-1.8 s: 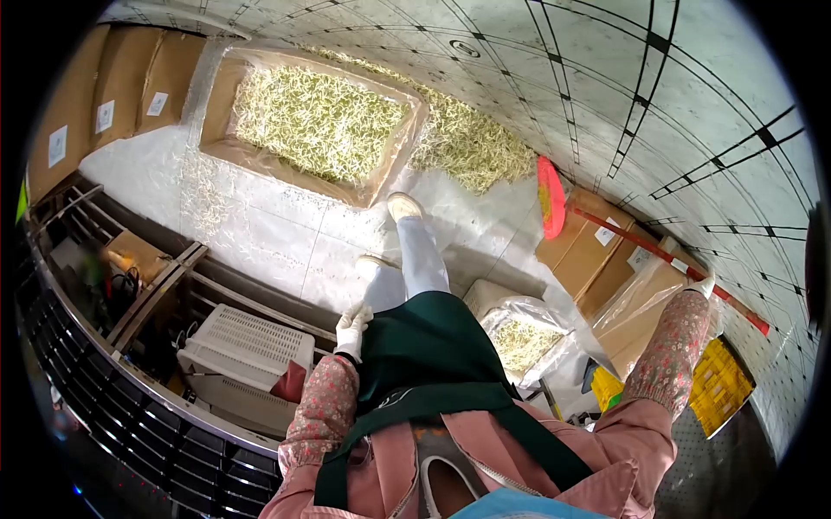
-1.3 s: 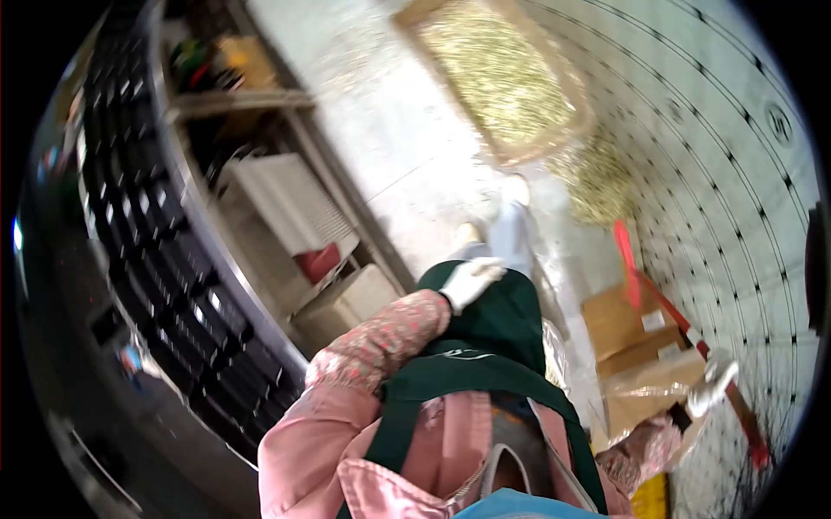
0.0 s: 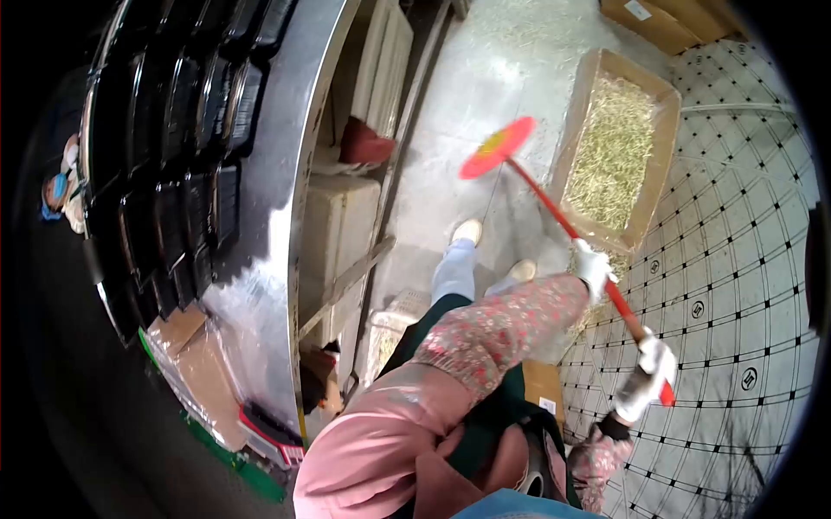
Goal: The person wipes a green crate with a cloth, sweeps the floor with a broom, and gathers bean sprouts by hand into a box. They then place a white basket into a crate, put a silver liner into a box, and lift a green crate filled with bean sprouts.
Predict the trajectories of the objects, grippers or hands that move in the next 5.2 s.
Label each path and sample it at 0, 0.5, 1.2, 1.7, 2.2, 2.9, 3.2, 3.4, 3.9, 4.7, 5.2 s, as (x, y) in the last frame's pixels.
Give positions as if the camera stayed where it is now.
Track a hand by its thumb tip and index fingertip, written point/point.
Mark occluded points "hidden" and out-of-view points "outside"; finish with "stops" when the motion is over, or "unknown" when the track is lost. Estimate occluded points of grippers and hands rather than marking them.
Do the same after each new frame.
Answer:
red broom: (552, 208) (448, 191) (594, 263) (558, 232) outside (581, 1) outside outside outside (600, 27) hidden
left hand: (600, 249)/(587, 239) (481, 217)/(485, 221) (643, 279)/(641, 283) (595, 236)/(595, 244) (592, 12)/(593, 15) (615, 78)/(607, 74) outside (591, 11)/(585, 12) (663, 39)/(654, 31) (612, 107)/(602, 98) outside
right hand: (662, 348)/(651, 359) (547, 287)/(541, 293) (721, 376)/(710, 386) (675, 299)/(669, 304) (663, 41)/(656, 60) (694, 46)/(708, 65) outside outside unknown

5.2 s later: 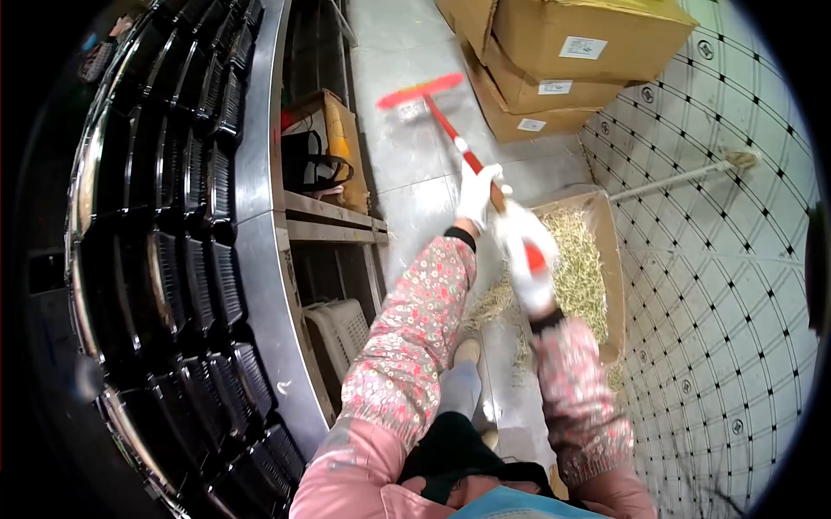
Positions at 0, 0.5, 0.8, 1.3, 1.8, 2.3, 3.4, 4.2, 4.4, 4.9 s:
red broom: (454, 136) (480, 243) (495, 280) (480, 283) (481, 352) (433, 314) (430, 246) (479, 320) (514, 359) (536, 374)
left hand: (499, 173)/(492, 172) (528, 283)/(514, 276) (553, 312)/(551, 312) (532, 324)/(525, 318) (556, 366)/(554, 366) (443, 313)/(460, 318) (463, 259)/(463, 263) (517, 342)/(514, 343) (552, 382)/(548, 381) (544, 391)/(532, 376)
right hand: (511, 236)/(509, 236) (558, 382)/(555, 385) (659, 427)/(643, 441) (556, 414)/(557, 415) (663, 388)/(651, 406) (528, 338)/(517, 339) (519, 336)/(520, 336) (583, 424)/(578, 433) (614, 460)/(607, 472) (576, 484)/(574, 489)

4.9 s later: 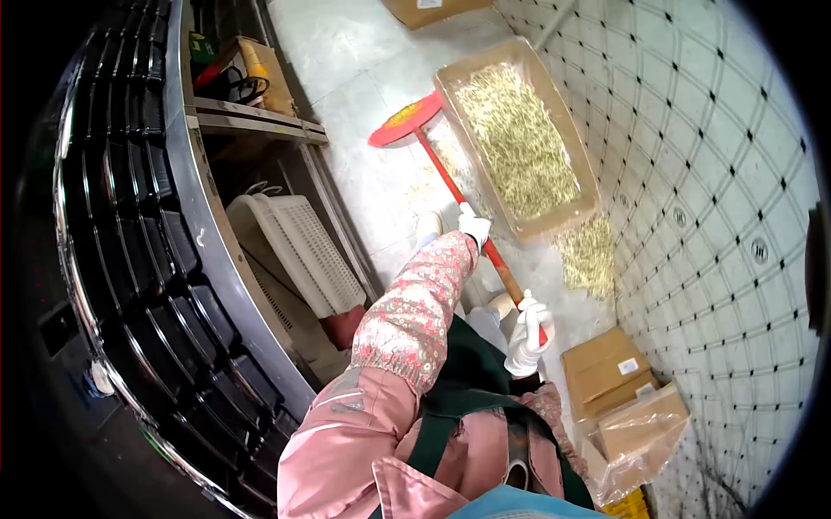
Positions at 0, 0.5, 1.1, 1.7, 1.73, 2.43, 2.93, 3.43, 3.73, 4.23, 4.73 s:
red broom: (451, 184) (512, 327) (451, 320) (473, 328) (476, 326) (566, 404) (614, 374) (554, 379) (557, 361) (639, 403) (656, 387)
left hand: (489, 223)/(473, 212) (534, 373)/(524, 364) (484, 338)/(481, 336) (506, 353)/(501, 346) (506, 348)/(501, 339) (578, 410)/(576, 409) (630, 382)/(626, 380) (564, 372)/(564, 372) (554, 365)/(550, 364) (659, 426)/(649, 435) (570, 353)/(561, 349)
right hand: (534, 314)/(533, 322) (574, 456)/(571, 459) (526, 426)/(524, 430) (547, 439)/(546, 445) (546, 435)/(544, 441) (624, 479)/(622, 483) (664, 453)/(662, 455) (630, 436)/(628, 432) (618, 426)/(617, 429) (696, 485)/(683, 487) (719, 421)/(719, 419)

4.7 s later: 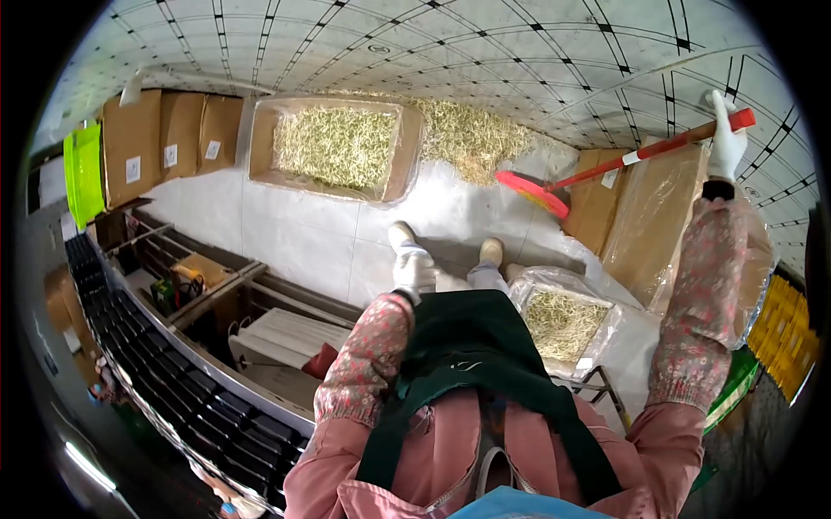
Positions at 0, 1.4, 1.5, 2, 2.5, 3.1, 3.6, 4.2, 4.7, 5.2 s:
red broom: (610, 166) (565, 176) stops
pile of loose bean sprouts: (473, 139) (468, 129) (465, 124) (468, 132) (407, 120) (449, 123) (466, 127) (396, 108) (451, 142) (437, 123)
left hand: (418, 252)/(420, 254) (456, 117)/(448, 110) (446, 106)/(432, 100) (463, 117)/(449, 116) (399, 123)/(396, 115) (424, 124)/(417, 114) (460, 107)/(449, 107) (389, 114)/(385, 106) (393, 158)/(379, 141) (359, 180)/(358, 179)
right hand: (715, 98)/(719, 98) (474, 130)/(475, 134) (480, 128)/(481, 130) (473, 118)/(478, 123) (408, 118)/(411, 109) (501, 129)/(503, 130) (477, 111)/(489, 117) (401, 112)/(406, 98) (481, 155)/(491, 154) (447, 124)/(451, 124)

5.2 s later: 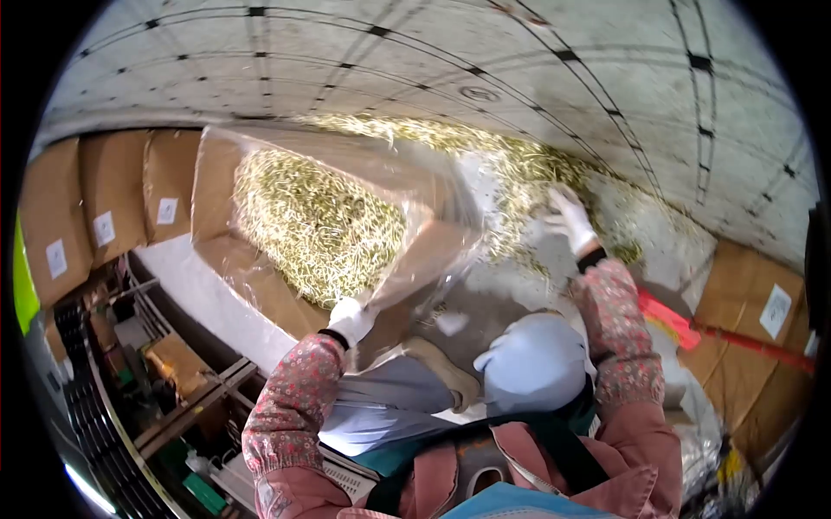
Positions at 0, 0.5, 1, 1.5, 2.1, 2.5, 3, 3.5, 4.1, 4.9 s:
open cardboard box: (331, 240) (292, 240) (288, 236) (290, 238) (286, 237) stops
clear plastic liner holding bean sprouts: (322, 228) (289, 242) (288, 237) (294, 236) (286, 243) stops
pile of loose bean sprouts: (530, 188) (411, 161) (287, 195) (311, 137) (470, 184) (520, 196) (529, 170) (273, 184) (532, 191) (523, 167)
left hand: (372, 307)/(371, 302) (335, 351)/(328, 344) (332, 345)/(327, 340) (326, 337)/(318, 334) (305, 329)/(289, 301) (420, 214)/(404, 184) (518, 154)/(505, 147) (254, 210)/(249, 194) (481, 271)/(460, 258) (479, 148)/(462, 133)
right hand: (552, 193)/(554, 191) (416, 169)/(415, 154) (253, 173)/(250, 147) (318, 166)/(309, 150) (399, 165)/(384, 151) (480, 177)/(476, 157) (524, 153)/(537, 153) (265, 210)/(256, 180) (573, 239)/(587, 229) (568, 174)/(574, 170)

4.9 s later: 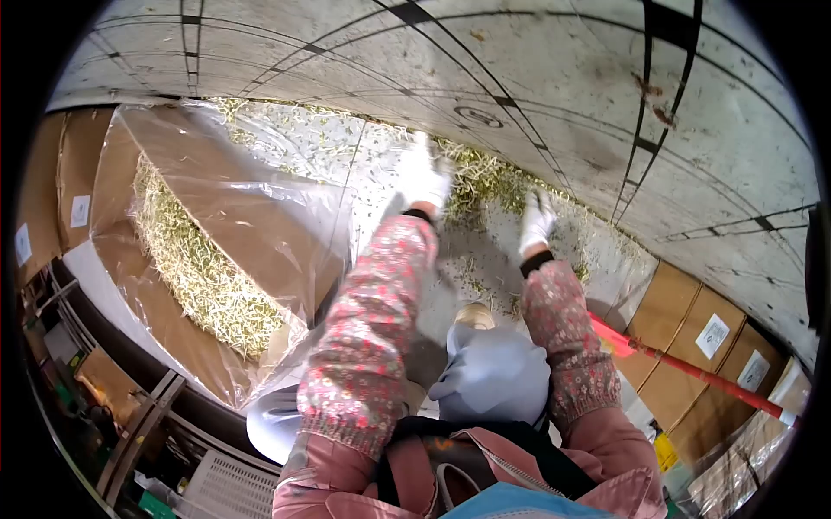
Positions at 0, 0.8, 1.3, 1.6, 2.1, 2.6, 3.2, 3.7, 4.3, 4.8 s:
clear plastic liner holding bean sprouts: (208, 262) (208, 262) (201, 259) (179, 273) (131, 279) (107, 284) (178, 311) (218, 383) (127, 373) (105, 442)
pile of loose bean sprouts: (480, 182) (176, 285) hidden hidden hidden hidden hidden hidden hidden hidden
left hand: (439, 161)/(421, 140) (163, 307)/(142, 296) (227, 390)/(231, 391) (209, 412)/(214, 422) (151, 462)/(171, 474) (113, 473)/(118, 476) (130, 349)/(169, 335) (63, 386)/(63, 364) unknown
right hand: (528, 195)/(534, 191) (170, 263)/(166, 201) (272, 295)/(284, 282) (183, 269)/(190, 271) (184, 416)/(182, 396) (169, 470)/(142, 410) unknown

